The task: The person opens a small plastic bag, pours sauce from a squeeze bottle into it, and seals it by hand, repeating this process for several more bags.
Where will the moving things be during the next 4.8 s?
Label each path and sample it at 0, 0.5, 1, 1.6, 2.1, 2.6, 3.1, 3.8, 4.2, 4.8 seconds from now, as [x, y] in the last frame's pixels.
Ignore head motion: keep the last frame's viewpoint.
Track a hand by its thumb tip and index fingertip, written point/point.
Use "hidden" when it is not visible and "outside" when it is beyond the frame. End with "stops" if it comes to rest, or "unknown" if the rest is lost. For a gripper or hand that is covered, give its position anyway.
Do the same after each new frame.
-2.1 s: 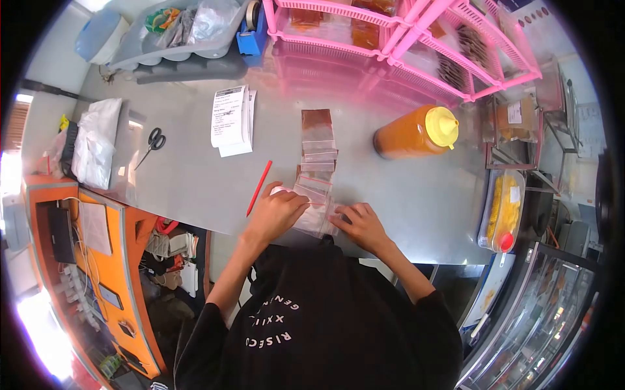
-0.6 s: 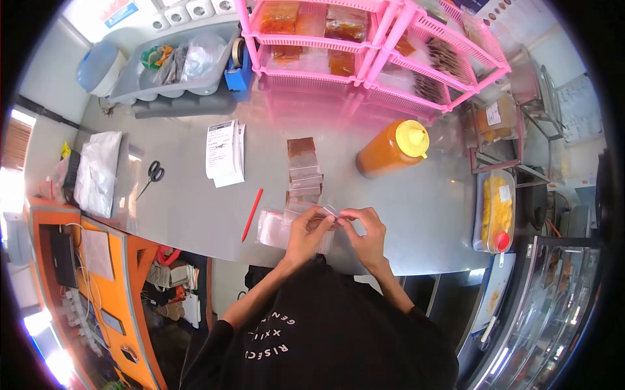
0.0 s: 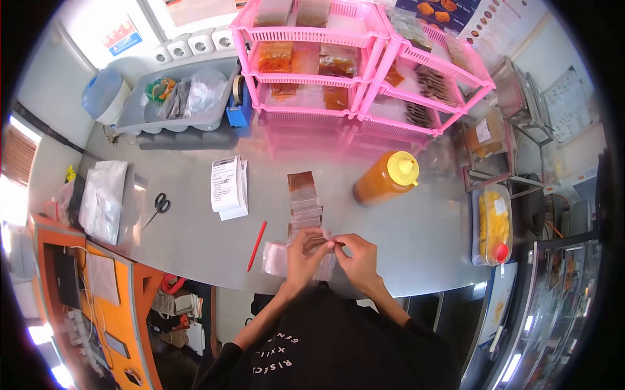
sauce squeeze bottle with yellow cap: [384, 179] [384, 179] [384, 179] [384, 179] [386, 180] [381, 186] [407, 171] [422, 167] [405, 180] [397, 191]
small clear zip bag: [327, 239] [329, 243] [336, 243] [339, 248] [335, 243] [318, 230] [323, 227] [323, 226] [327, 225] [334, 225]
left hand: [330, 242]/[323, 231] [327, 242]/[323, 243] [331, 238]/[323, 241] [345, 263]/[338, 228] [347, 259]/[336, 226] [335, 246]/[317, 212] [337, 242]/[324, 209] [340, 242]/[328, 208] [340, 241]/[329, 208] [350, 237]/[336, 209]
right hand: [334, 245]/[335, 239] [329, 245]/[328, 248] [348, 234]/[353, 235] [352, 245]/[355, 247] [370, 197]/[413, 180] [383, 194]/[397, 169] [400, 184]/[382, 182] [415, 180]/[400, 178] [389, 202]/[421, 165] [395, 205]/[439, 206]

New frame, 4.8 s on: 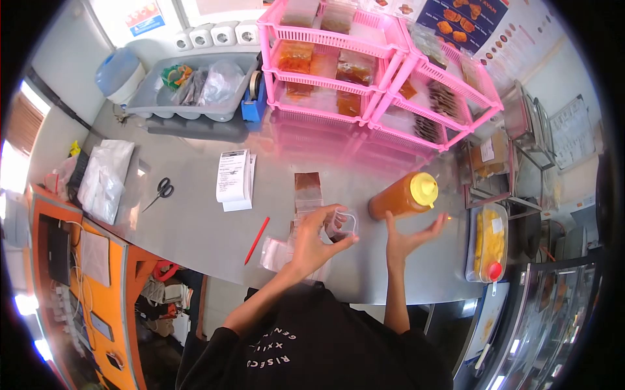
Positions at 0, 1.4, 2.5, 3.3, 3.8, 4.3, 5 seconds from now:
small clear zip bag: hidden hidden hidden [325, 262] [351, 230] [333, 240] [343, 245]
left hand: [354, 237]/[343, 208] [337, 226]/[342, 222] [307, 222]/[307, 217] [326, 255]/[327, 246] [341, 244]/[337, 236] [329, 244]/[323, 244] [352, 261]/[352, 221]
right hand: [398, 212]/[441, 216] [354, 233]/[360, 230] [322, 249]/[320, 244] [342, 268]/[339, 264] [340, 243]/[342, 239] [335, 244]/[337, 248] [348, 239]/[355, 247]

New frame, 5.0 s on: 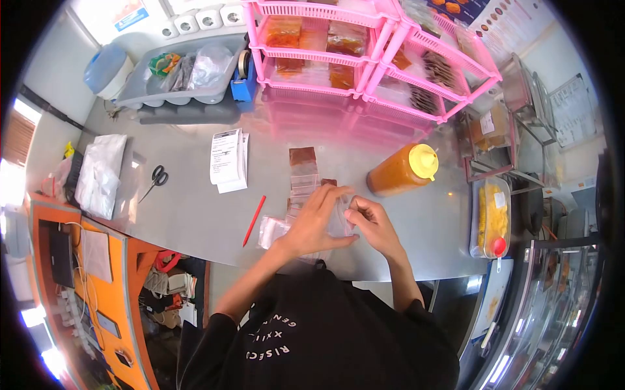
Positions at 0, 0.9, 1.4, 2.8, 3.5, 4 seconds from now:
sauce squeeze bottle with yellow cap: [400, 171] [397, 167] [412, 153] [392, 167] stops
small clear zip bag: [341, 218] [334, 207] [331, 199] [326, 196] [347, 199] [328, 220]
left hand: [352, 235]/[349, 192] [345, 226]/[329, 190] [346, 219]/[330, 183] [347, 214]/[330, 180] [341, 202]/[339, 180] [322, 218]/[322, 212]
right hand: [346, 212]/[354, 220] [380, 180]/[414, 154] [404, 165]/[387, 159] [377, 175]/[413, 160] [358, 199]/[358, 194] [333, 221]/[335, 217]

